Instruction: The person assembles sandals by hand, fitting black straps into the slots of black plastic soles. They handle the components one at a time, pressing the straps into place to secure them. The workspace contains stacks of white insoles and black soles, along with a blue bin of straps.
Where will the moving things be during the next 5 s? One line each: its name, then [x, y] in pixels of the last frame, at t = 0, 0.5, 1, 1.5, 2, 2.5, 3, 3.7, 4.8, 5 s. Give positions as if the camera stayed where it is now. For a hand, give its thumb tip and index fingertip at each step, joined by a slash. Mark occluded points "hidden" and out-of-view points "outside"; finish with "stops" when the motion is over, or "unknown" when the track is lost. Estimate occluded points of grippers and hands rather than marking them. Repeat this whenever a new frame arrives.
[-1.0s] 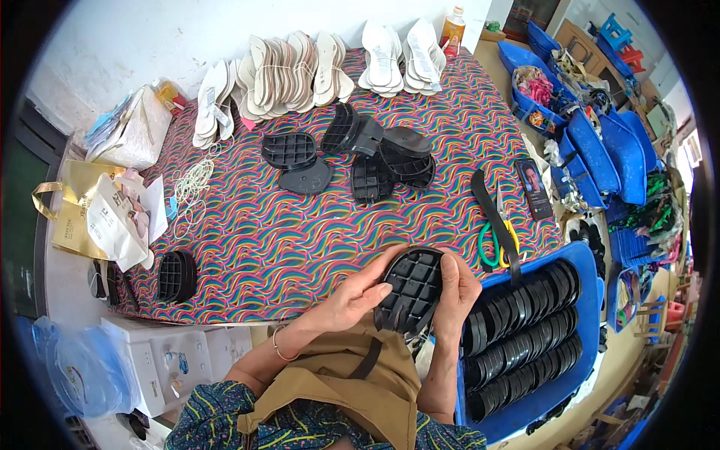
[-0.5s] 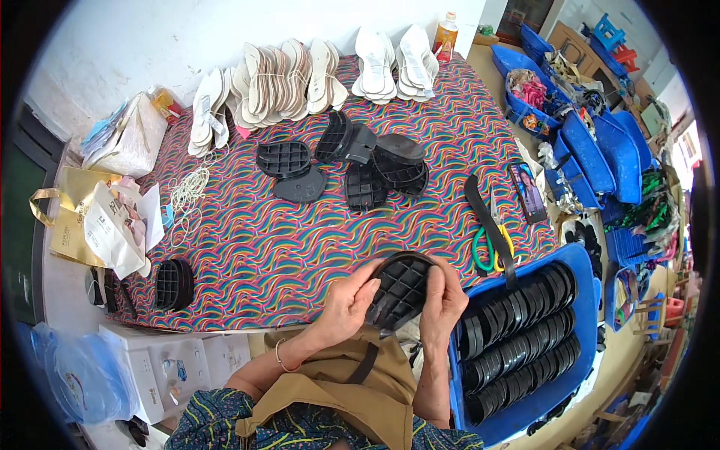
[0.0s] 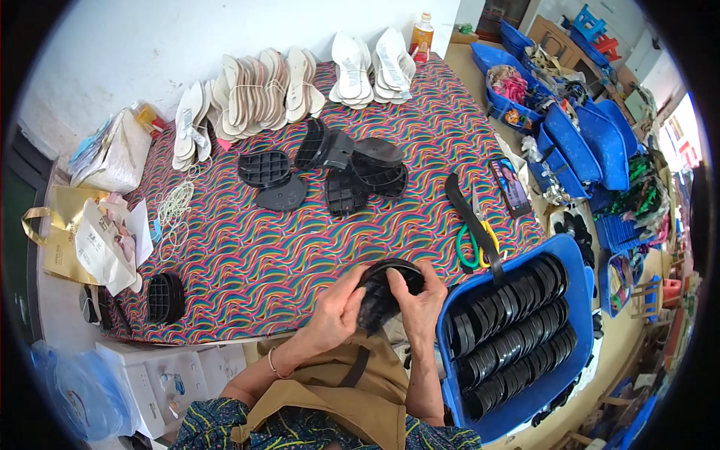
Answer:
black plastic sole piece wrapped with a black strip: [382, 292] [371, 271] [358, 280] [350, 280] [351, 275] [350, 274] [347, 267] [363, 269] [382, 264] [383, 265]
left hand: [361, 291]/[365, 265] [343, 284]/[362, 258] [341, 278]/[347, 248] [342, 281]/[339, 242] [345, 272]/[334, 252] [344, 275]/[342, 261] [347, 271]/[340, 259] [348, 261]/[341, 255] [371, 269]/[379, 254] [375, 270]/[382, 257]
right hand: [390, 274]/[400, 269] [382, 281]/[406, 242] [368, 288]/[371, 265] [354, 288]/[353, 265] [357, 282]/[356, 263] [355, 279]/[355, 259] [353, 272]/[357, 256] [370, 265]/[373, 249] [390, 272]/[392, 252] [389, 269]/[395, 257]

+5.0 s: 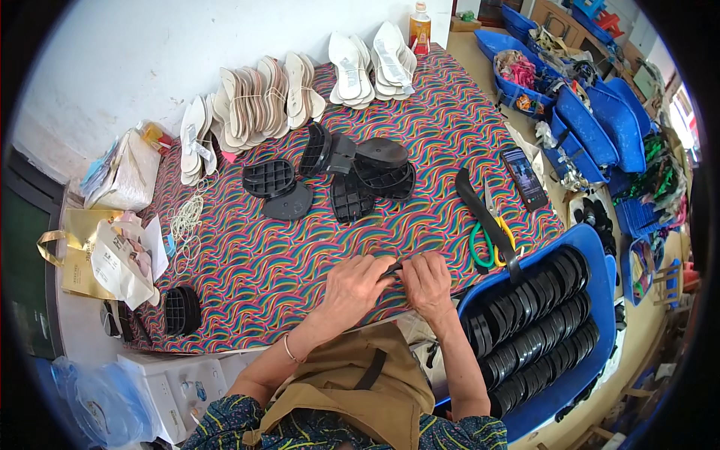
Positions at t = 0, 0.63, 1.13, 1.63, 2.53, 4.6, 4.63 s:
black plastic sole piece wrapped with a black strip: [393, 270] [382, 273] [366, 271] [403, 281] [398, 286] [379, 311] [378, 311]
left hand: [384, 276]/[390, 262] [379, 278]/[381, 261] [362, 274]/[371, 260] [371, 307]/[389, 303] [376, 269]/[387, 269] [369, 297]/[382, 284] [369, 299]/[383, 284]
right hand: [400, 273]/[405, 260] [392, 275]/[403, 280] [396, 290]/[397, 294] [437, 267]/[415, 260] [436, 283]/[419, 273] [400, 275]/[396, 282] [401, 273]/[396, 281]

